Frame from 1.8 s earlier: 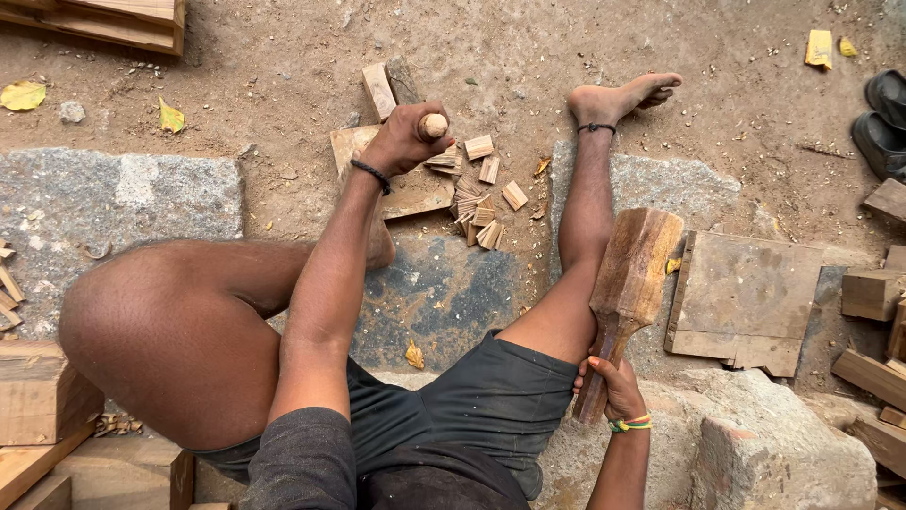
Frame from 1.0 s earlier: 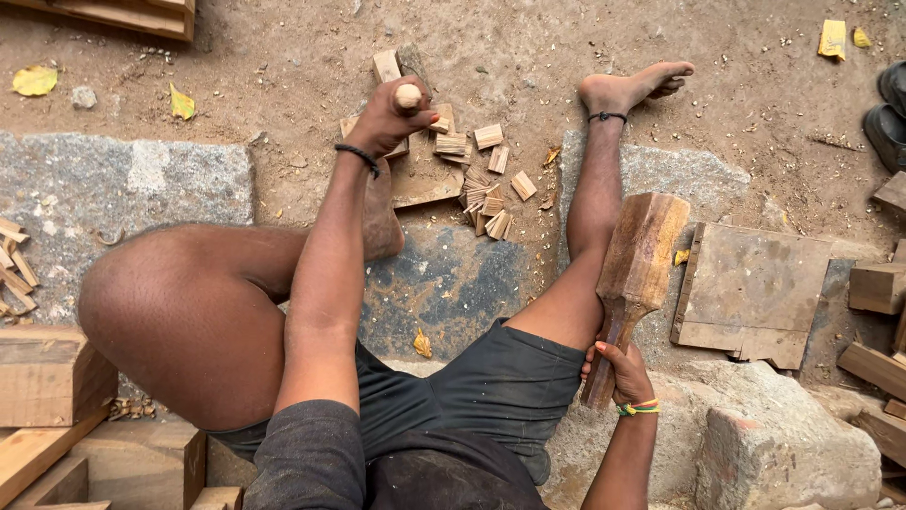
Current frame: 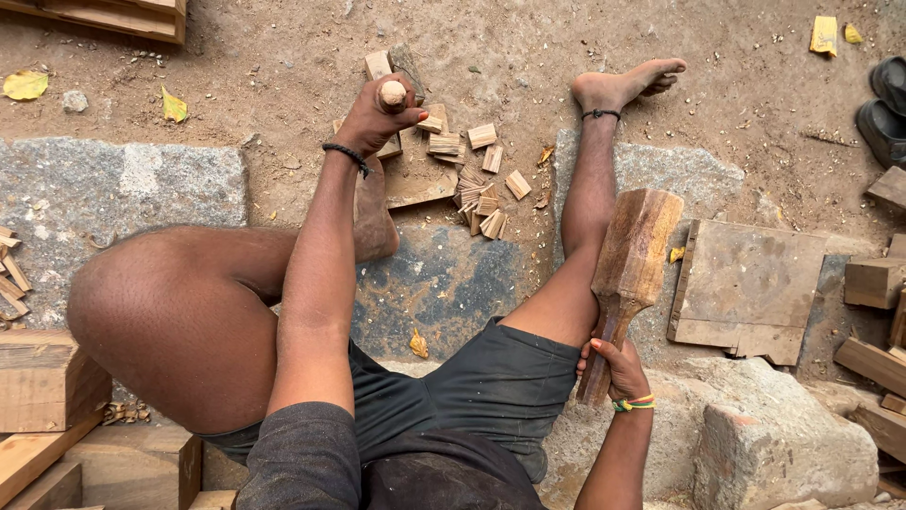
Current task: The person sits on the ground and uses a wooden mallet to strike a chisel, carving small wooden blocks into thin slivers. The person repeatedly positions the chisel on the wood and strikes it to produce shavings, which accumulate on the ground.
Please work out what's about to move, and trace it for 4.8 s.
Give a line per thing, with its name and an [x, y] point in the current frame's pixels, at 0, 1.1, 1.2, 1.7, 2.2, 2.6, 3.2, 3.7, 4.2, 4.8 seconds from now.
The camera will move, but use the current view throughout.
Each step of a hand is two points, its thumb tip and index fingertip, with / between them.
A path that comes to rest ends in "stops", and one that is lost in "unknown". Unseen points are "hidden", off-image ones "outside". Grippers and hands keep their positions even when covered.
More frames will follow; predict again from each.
wooden mallet: [628, 271] [806, 233] [787, 205] [511, 132] [801, 210] [451, 120] [703, 76] [561, 92] [712, 143] [630, 64]
wooden-handled chisel: [392, 95] [412, 104] [411, 104] [421, 107] [421, 105] [420, 109] [420, 115] [406, 120] [418, 116] [407, 122]
left hand: [427, 116]/[411, 107] [437, 126]/[425, 111] [438, 125]/[423, 113] [442, 127]/[436, 112] [443, 127]/[431, 113] [423, 116]/[420, 121] [439, 138]/[430, 124] [431, 137]/[419, 125] stops
right hand: [595, 340]/[593, 335] [658, 255]/[692, 242] [639, 232]/[673, 219] [510, 241]/[541, 211] [682, 185]/[726, 163] [487, 217]/[510, 191] [541, 179]/[553, 176] [508, 215]/[533, 201] [541, 178]/[557, 171] [526, 189]/[556, 170]

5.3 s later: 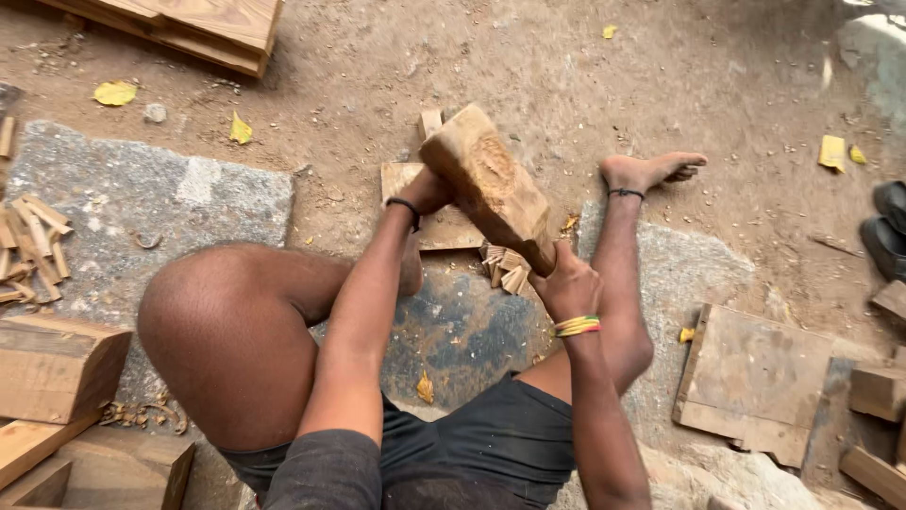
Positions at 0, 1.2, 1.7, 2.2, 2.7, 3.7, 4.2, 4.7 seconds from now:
wooden mallet: [495, 191] [507, 154] [534, 183] [647, 229] [634, 223] [593, 224] [583, 223] [569, 221]
wooden-handled chisel: hidden [449, 181] [451, 184] [471, 163] [467, 167] [451, 160] [441, 151] [454, 163]
left hand: [465, 183]/[467, 180] [467, 198]/[457, 188] [472, 200]/[460, 191] [495, 185]/[482, 172] [490, 184]/[476, 172] [478, 180]/[463, 170] [471, 169]/[458, 162] [481, 182]/[467, 172]
right hand: [531, 267]/[554, 252] [534, 243]/[562, 226] [534, 273]/[559, 255] [564, 295]/[581, 288] [559, 294]/[574, 287] [542, 299]/[555, 296] [538, 300]/[551, 295] [534, 301]/[547, 296]

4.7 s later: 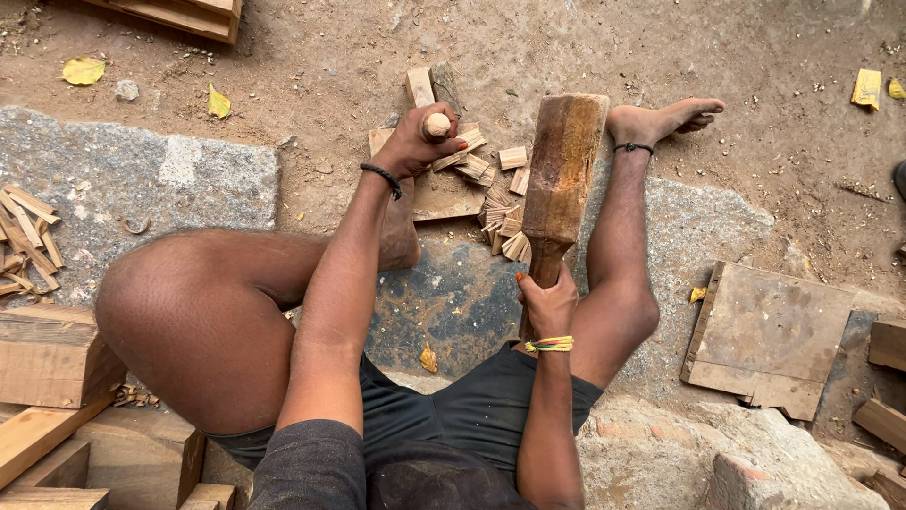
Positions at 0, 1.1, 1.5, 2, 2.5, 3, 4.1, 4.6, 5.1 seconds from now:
wooden mallet: [561, 188] [564, 184] [757, 176] [811, 244] [781, 224] [834, 220] [826, 232] [809, 233] [678, 103]
wooden-handled chisel: [436, 126] [442, 119] [448, 120] [452, 121] stops
left hand: [466, 147]/[450, 137] [468, 144]/[455, 130] [469, 146]/[458, 130] [472, 146]/[461, 131] stops
right hand: [523, 274]/[537, 268] [523, 275]/[538, 270] [589, 249]/[610, 240] [653, 255]/[686, 244] [624, 249]/[648, 242] [688, 216]/[721, 202] [690, 214]/[721, 207] [687, 224]/[721, 210] [552, 204]/[567, 203]

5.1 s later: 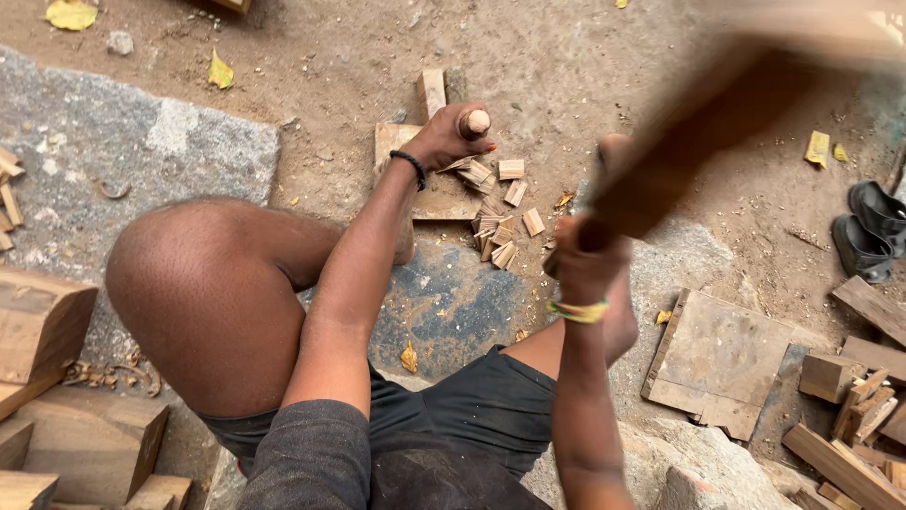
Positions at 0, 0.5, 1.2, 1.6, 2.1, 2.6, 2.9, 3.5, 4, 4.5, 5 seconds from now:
wooden mallet: [701, 135] [708, 142] [559, 159] [888, 303] [509, 131] [885, 295] [806, 209] [823, 222] [493, 169] [860, 188] [515, 172]
wooden-handled chisel: [476, 123] [465, 131] [459, 129] [463, 129] [461, 132] [458, 134] [463, 134] [458, 133] [459, 141] [459, 148] [456, 154]
left hand: [493, 148]/[483, 131] [486, 154]/[476, 140] [480, 152]/[471, 137] [480, 158]/[474, 141] [467, 166]/[469, 146] [476, 158]/[470, 140] [477, 157]/[473, 140] [475, 160]/[465, 145] [464, 167]/[460, 144] [474, 171]/[469, 154] [469, 181]/[472, 153]
right hand: [568, 215]/[583, 215] [589, 235]/[612, 234] [532, 239]/[566, 224] [771, 239]/[793, 241] [528, 235]/[555, 218] [835, 260]/[861, 244] [619, 210]/[670, 173] [618, 250]/[640, 243] [529, 244]/[550, 232] [590, 227]/[618, 221] [515, 251]/[543, 226]

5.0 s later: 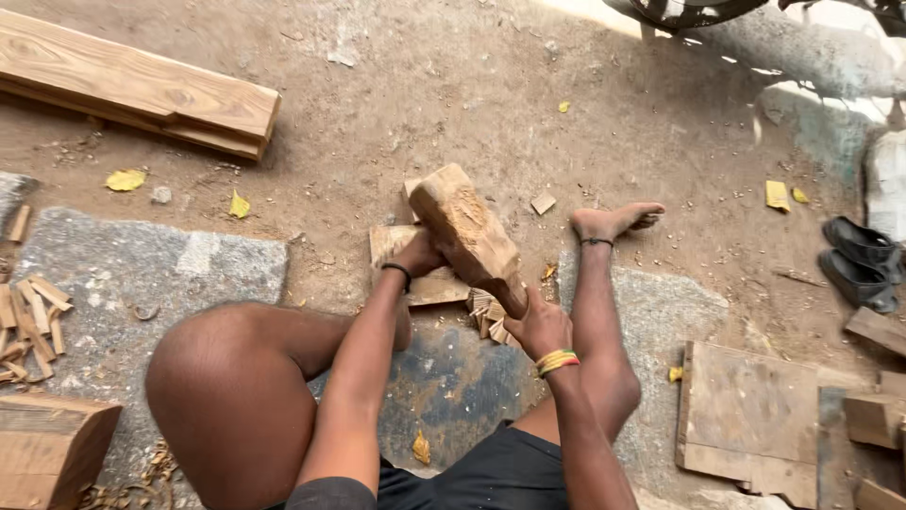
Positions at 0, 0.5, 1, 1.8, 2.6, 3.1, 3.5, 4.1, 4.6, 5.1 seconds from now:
wooden mallet: [473, 238] [770, 248] [485, 270] [480, 362] [452, 372] stops
wooden-handled chisel: [439, 235] [437, 240] [437, 236] [393, 185] [379, 188] [391, 189] [386, 196] [378, 196] [385, 198] [387, 190]
flat wood chip: hidden hidden hidden hidden hidden [647, 253] [693, 227] stops
thin wood sliver: hidden hidden hidden hidden hidden [607, 261] [625, 253] stops
left hand: [456, 257]/[455, 233] [453, 258]/[447, 245] [449, 253]/[456, 233] [423, 185]/[408, 186] [409, 181]/[394, 184] [415, 183]/[402, 187] [411, 188]/[398, 191] [402, 188]/[388, 192] [406, 190]/[393, 192] [409, 180]/[394, 182]
right hand: [503, 309]/[524, 283] [575, 286]/[597, 278] [492, 357]/[506, 341] [495, 426]/[515, 414] [423, 263]/[438, 243] [573, 236]/[566, 236] [407, 244]/[406, 274] [410, 259]/[413, 238] [416, 264]/[407, 240] [430, 263]/[440, 238]

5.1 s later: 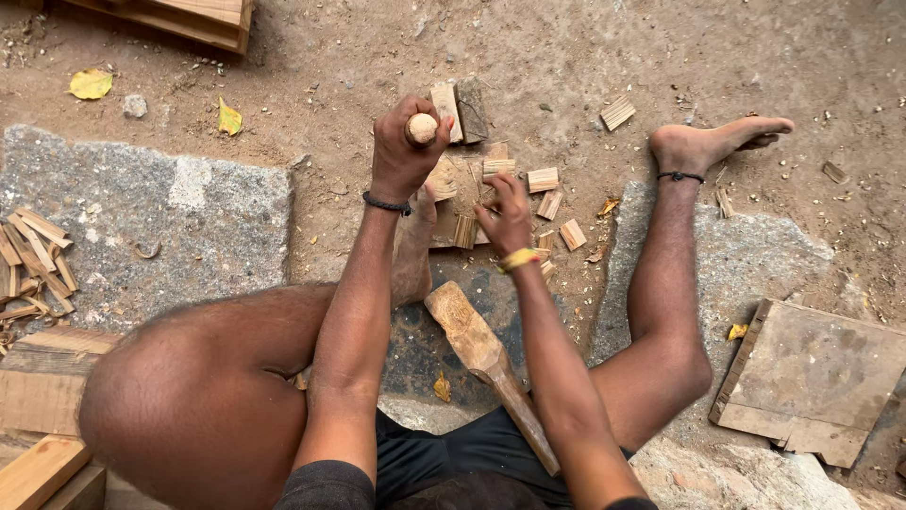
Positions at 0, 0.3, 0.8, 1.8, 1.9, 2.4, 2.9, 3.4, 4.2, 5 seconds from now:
wooden mallet: [478, 348] [478, 348] [485, 362] [529, 346] [557, 333] [711, 344] [896, 476] outside [762, 251] [579, 226]
wooden-handled chisel: [420, 129] [476, 156] [494, 170] [464, 155] [466, 157] [486, 176] [482, 161] [499, 166] [494, 173] [479, 177]
left hand: [451, 116]/[431, 118] [513, 152]/[495, 150] [522, 178]/[508, 172] [500, 178]/[483, 169] [499, 179]/[482, 170] [511, 188]/[497, 178] [507, 179]/[490, 170] [522, 183]/[504, 172] [518, 190]/[505, 172] [502, 190]/[489, 173]
right hand: [475, 204]/[489, 176] [504, 282]/[524, 253] [483, 395]/[518, 363] [541, 389]/[542, 353] [565, 388]/[567, 347] [613, 375]/[644, 354] [690, 381]/[721, 375] [899, 454]/outside [620, 289]/[663, 281] [570, 286]/[604, 268]

